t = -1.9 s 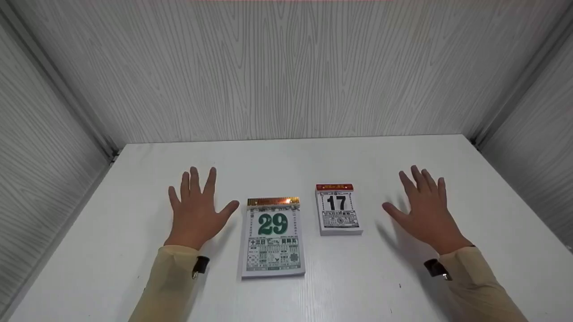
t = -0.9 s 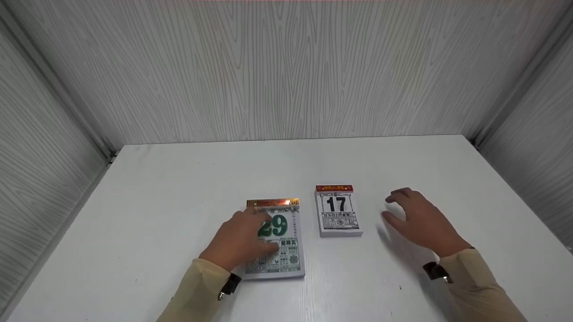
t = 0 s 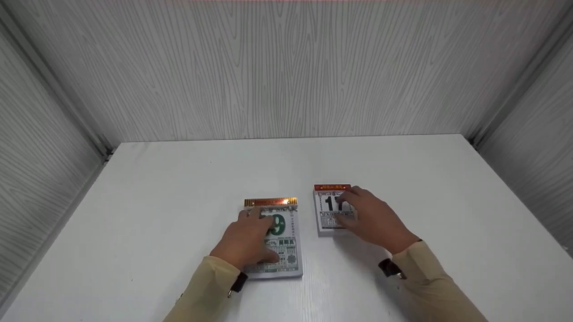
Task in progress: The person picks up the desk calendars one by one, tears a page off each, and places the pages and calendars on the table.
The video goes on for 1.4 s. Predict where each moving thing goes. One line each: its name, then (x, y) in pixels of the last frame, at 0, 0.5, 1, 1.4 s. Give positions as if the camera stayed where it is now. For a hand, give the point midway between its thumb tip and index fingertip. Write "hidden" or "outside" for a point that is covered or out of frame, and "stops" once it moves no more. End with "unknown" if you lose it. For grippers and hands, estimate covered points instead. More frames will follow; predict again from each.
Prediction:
right hand: (334, 207) (315, 222) stops

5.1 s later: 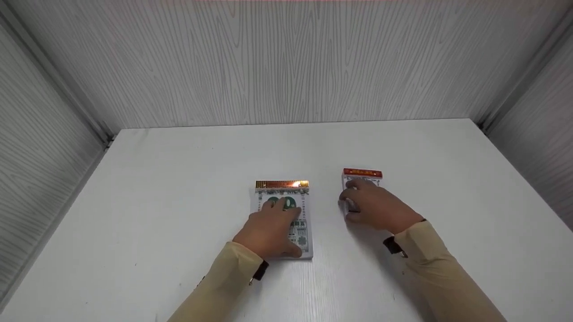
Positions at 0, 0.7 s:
right hand: (341, 205) (353, 197)

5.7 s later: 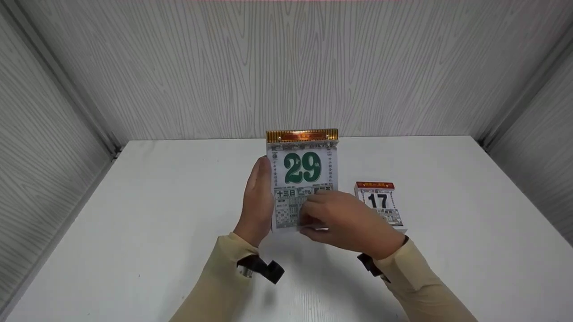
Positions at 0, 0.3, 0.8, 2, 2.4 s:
right hand: (299, 222) (296, 224) (299, 223) (298, 219) (303, 205)

